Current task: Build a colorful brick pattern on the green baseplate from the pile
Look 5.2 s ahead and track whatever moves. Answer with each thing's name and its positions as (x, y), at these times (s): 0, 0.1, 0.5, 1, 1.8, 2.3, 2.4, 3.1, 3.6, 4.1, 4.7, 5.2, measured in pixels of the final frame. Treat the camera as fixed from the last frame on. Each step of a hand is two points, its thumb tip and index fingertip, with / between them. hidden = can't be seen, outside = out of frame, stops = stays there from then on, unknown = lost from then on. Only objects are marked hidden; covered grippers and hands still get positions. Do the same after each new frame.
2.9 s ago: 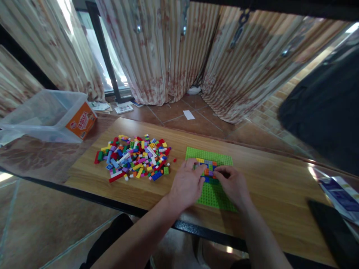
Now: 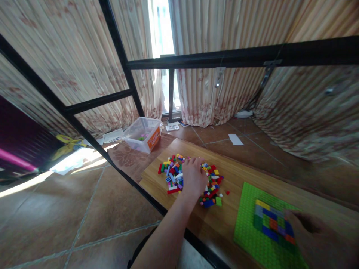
small white brick: hidden hidden hidden hidden hidden hidden hidden hidden hidden hidden (222, 194) (214, 186)
left hand: (200, 170)/(206, 162) (195, 169)/(201, 159) (200, 175)/(205, 173) (207, 174)/(209, 176) (205, 175)/(208, 178) (198, 174)/(204, 172) (198, 175)/(206, 173) (207, 187)/(211, 184) (208, 186)/(210, 184) (207, 187)/(211, 187) (223, 197)/(226, 194) (216, 188)/(218, 183)

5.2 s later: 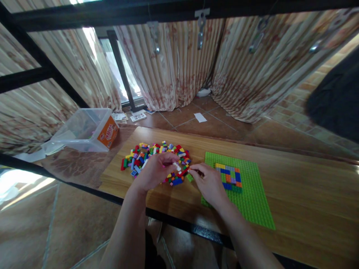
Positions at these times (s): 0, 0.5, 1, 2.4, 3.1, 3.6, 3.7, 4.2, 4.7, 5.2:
small white brick: (177, 167) (187, 167) (235, 177) (231, 182) (233, 182) (234, 182) (233, 183) (232, 182) (232, 182) hidden
left hand: (179, 167)/(181, 163) (189, 168)/(191, 163) (211, 180)/(218, 177) (220, 188)/(227, 183) (221, 188)/(230, 184) (221, 189)/(229, 184) (221, 188)/(230, 184) (219, 185)/(229, 180) (217, 187)/(219, 166) (212, 180)/(216, 165)
right hand: (191, 170)/(188, 171) (190, 169)/(186, 167) (236, 178)/(233, 178) (234, 183)/(232, 182) (238, 182)/(235, 182) (238, 182)/(234, 182) (237, 182)/(234, 182) (245, 174)/(241, 174) (239, 171)/(233, 166) (217, 173)/(218, 160)

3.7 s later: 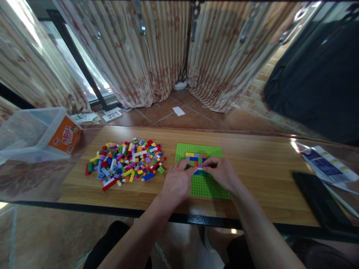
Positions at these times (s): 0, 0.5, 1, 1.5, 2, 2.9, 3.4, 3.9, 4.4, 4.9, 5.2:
left hand: (190, 176)/(198, 170) (188, 173)/(196, 166) (186, 175)/(188, 155) (181, 170)/(184, 155) (147, 155)/(149, 145) (94, 172)/(104, 162) (102, 168)/(105, 165) (102, 171)/(105, 166) (102, 171)/(107, 168) (103, 170)/(109, 167) (104, 164)/(109, 164)
right hand: (204, 167)/(202, 167) (209, 159)/(207, 159) (205, 157)/(201, 153) (185, 162)/(187, 150) (178, 170)/(183, 155) stops

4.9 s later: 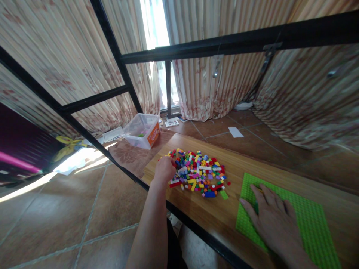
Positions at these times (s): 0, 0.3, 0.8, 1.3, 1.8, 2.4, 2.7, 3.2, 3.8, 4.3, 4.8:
blue square brick: hidden hidden hidden hidden hidden hidden hidden (218, 164) (235, 177) (204, 156) (204, 159)
left hand: (172, 167)/(176, 166) (175, 163)/(177, 164) (179, 157)/(178, 157) (178, 161)/(180, 159) (178, 166)/(178, 159) (178, 165)/(177, 158) (179, 162)/(180, 158) (213, 171)/(216, 164) (232, 182)/(233, 175) (207, 162)/(202, 156) (206, 165)/(202, 159)
right hand: (244, 201)/(252, 187) (245, 200)/(252, 186) (244, 198)/(251, 186) (244, 198)/(251, 186) (244, 198)/(252, 186) (243, 198)/(251, 186) (243, 199)/(251, 186) (246, 191)/(247, 182) (245, 186)/(237, 185) (219, 180)/(217, 175) (225, 183)/(226, 173)

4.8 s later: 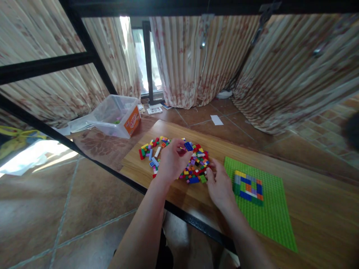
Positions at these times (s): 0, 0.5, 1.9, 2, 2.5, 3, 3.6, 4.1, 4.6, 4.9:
blue square brick: (188, 146) (208, 158) (259, 172) (259, 172) (255, 172) (240, 172) stops
left hand: (190, 152)/(187, 146) (206, 166)/(210, 158) (236, 188)/(238, 170) (236, 189)/(238, 170) (237, 191)/(238, 169) (235, 191)/(238, 167) (237, 192)/(237, 165) stops
right hand: (208, 168)/(209, 159) (217, 164)/(211, 160) (266, 176)/(258, 171) (266, 176)/(259, 172) (261, 176)/(254, 172) (241, 176)/(238, 171) stops

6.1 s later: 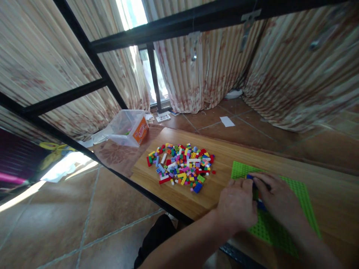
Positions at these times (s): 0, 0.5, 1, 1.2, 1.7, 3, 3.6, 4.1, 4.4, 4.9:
blue rectangular brick: (198, 187) (198, 187) (198, 187) (198, 187) (198, 187) (221, 179) (267, 179) (257, 177) (258, 179) (267, 173)
left hand: (259, 203)/(254, 183) (259, 203)/(256, 187) (259, 199)/(255, 186) (259, 199)/(256, 186) (260, 204)/(257, 191) (207, 155)/(211, 155) (242, 186)/(247, 173) (245, 189)/(247, 170) (247, 192)/(250, 172) (249, 188)/(251, 170)
right hand: (255, 179)/(249, 177) (256, 178)/(251, 180) (256, 177)/(252, 180) (256, 177)/(252, 180) (260, 174)/(256, 174) (223, 183)/(218, 177) (272, 183)/(263, 175) (264, 182)/(253, 175) (263, 182)/(252, 175) (266, 177)/(262, 170)

